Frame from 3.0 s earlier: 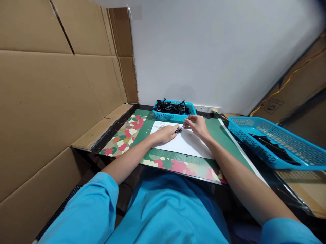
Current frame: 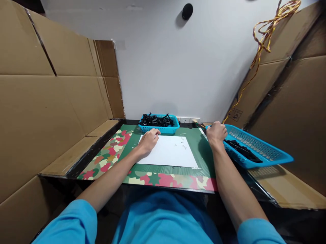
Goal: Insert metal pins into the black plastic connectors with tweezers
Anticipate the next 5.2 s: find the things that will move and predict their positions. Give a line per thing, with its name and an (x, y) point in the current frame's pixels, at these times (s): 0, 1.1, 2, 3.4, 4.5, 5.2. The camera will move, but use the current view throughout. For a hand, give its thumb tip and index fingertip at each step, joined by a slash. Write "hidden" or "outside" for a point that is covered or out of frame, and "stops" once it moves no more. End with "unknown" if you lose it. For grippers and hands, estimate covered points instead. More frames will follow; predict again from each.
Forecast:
black plastic connector: hidden hidden (159, 128) (163, 137) (161, 135) (161, 131)
left hand: (157, 136)/(161, 136) (143, 125)/(145, 124) (157, 121)/(159, 127) (168, 137)/(167, 140) (164, 134)/(163, 136) (161, 132)/(162, 131)
right hand: (211, 128)/(213, 127) (179, 143)/(179, 142) (175, 136)/(174, 138) (165, 136)/(163, 131) (163, 133)/(165, 136) (164, 135)/(165, 136)

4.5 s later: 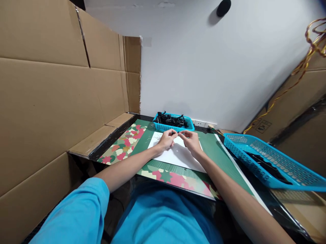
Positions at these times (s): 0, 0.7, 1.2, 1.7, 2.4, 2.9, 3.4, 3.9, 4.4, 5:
black plastic connector: (176, 134) (176, 130) (178, 130) (178, 129) (179, 131) (181, 138) (182, 139) (178, 141) stops
left hand: (179, 133)/(177, 135) (177, 131)/(178, 130) (177, 131)/(179, 130) (178, 132)/(179, 131) (176, 133)/(177, 134) (176, 133)/(178, 135) (178, 140)/(178, 138) (176, 142)/(177, 140) (175, 143)/(178, 141) (175, 143)/(177, 142)
right hand: (178, 132)/(179, 135) (180, 134)/(180, 136) (179, 135)/(178, 135) (179, 135)/(178, 136) (179, 138)/(176, 135) (180, 138)/(177, 135) (180, 139)/(179, 138) (186, 130)/(180, 130) (180, 132)/(180, 136) (178, 134)/(178, 137)

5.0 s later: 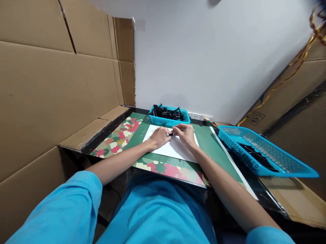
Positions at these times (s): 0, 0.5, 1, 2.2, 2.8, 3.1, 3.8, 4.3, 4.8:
black plastic connector: (172, 134) (171, 133) (156, 117) (156, 118) (157, 117) (157, 118) (164, 123) (169, 124) (169, 125)
left hand: (170, 136)/(173, 135) (169, 136)/(172, 136) (159, 115)/(158, 114) (160, 119)/(160, 116) (160, 120)/(161, 116) (161, 120)/(161, 117) (167, 122)/(168, 123) (167, 123)/(167, 125) (168, 125)/(167, 126)
right hand: (173, 127)/(174, 130) (172, 128)/(172, 130) (181, 127)/(177, 129) (163, 140)/(158, 138) (163, 143)/(158, 139) (168, 140)/(165, 139) (172, 140)/(172, 141) (177, 140)/(177, 140) (178, 140)/(178, 141)

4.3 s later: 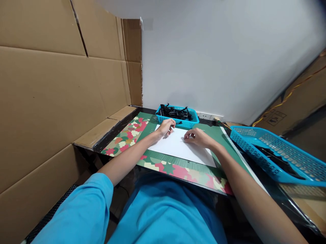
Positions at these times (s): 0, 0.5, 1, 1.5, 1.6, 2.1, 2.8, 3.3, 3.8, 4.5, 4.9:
black plastic connector: (177, 123) (177, 125) (181, 129) (181, 131) (180, 130) (177, 130) (177, 133) stops
left hand: (175, 123)/(175, 124) (176, 124)/(175, 126) (182, 128)/(182, 130) (181, 125)/(179, 127) (179, 123)/(177, 125) (178, 120)/(176, 124) (179, 124)/(177, 127) stops
right hand: (185, 140)/(186, 140) (186, 140)/(186, 141) (186, 126)/(187, 128) (187, 125)/(187, 126) (188, 126)/(187, 127) (183, 135)/(182, 134) (183, 140)/(182, 140) (182, 142)/(182, 143) (182, 141)/(183, 143) (181, 139)/(181, 139) (182, 140)/(182, 140)

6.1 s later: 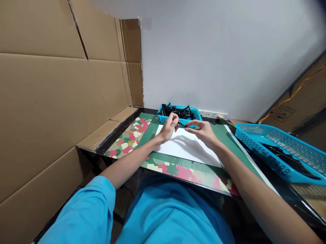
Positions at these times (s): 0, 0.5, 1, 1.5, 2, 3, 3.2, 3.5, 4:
black plastic connector: (181, 125) (183, 127) (184, 134) (184, 136) stops
left hand: (179, 117)/(178, 120) (185, 129)/(186, 127) (189, 136)/(184, 138) (188, 138)/(185, 140) (187, 138)/(183, 141) (187, 139)/(185, 141) stops
right hand: (186, 129)/(187, 126) (189, 128)/(188, 125) (189, 130)/(190, 134) (190, 133)/(190, 135) (189, 134)/(190, 136) (191, 125)/(192, 127) (187, 126)/(190, 128) (186, 127)/(189, 131) (187, 129)/(191, 132)

